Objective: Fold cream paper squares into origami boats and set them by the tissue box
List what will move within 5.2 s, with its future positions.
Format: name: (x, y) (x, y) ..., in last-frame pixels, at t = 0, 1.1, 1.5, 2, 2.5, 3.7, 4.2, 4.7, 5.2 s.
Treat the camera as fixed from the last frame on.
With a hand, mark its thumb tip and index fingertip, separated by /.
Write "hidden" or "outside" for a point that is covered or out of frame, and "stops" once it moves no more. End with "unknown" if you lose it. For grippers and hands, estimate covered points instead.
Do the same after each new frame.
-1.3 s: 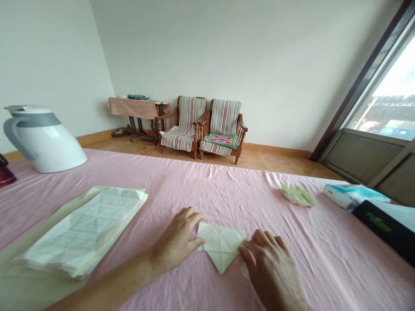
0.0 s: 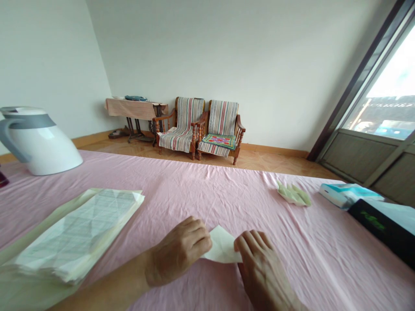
left hand: (210, 245)/(211, 252) (205, 249)/(204, 256) (206, 246)/(201, 252) (204, 245)/(200, 250) (201, 240)/(208, 239) (209, 269)/(220, 256) (209, 270)/(215, 255) (200, 264)/(202, 266) (187, 258)/(194, 270)
right hand: (245, 250)/(235, 255) (243, 256)/(242, 266) (241, 248)/(246, 261) (241, 249)/(247, 261) (242, 250)/(249, 261) (244, 268)/(228, 258) (234, 268)/(219, 250) (231, 275)/(227, 256) (247, 276)/(241, 261)

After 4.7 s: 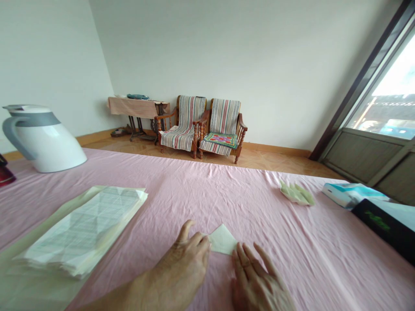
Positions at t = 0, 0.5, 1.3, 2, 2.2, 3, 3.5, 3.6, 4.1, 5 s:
folded cream paper: (222, 240) (223, 242) (222, 238) (224, 241) (224, 241) (225, 244) (223, 242) (223, 245) (224, 251) (229, 254)
left hand: (204, 260)/(205, 263) (191, 255)/(198, 266) (201, 258)/(199, 260) (203, 243)/(205, 254) (208, 242)/(206, 252) (212, 230)/(206, 237) (205, 254)/(219, 240) (210, 262)/(221, 241) (215, 267)/(223, 250) (229, 290)/(237, 267)
right hand: (234, 272)/(230, 253) (250, 274)/(244, 259) (212, 292)/(209, 254) (244, 263)/(242, 247) (242, 258)/(238, 239) (246, 242)/(241, 240) (247, 248)/(244, 253) (244, 250)/(240, 250) (239, 263)/(236, 242) (238, 257)/(241, 257)

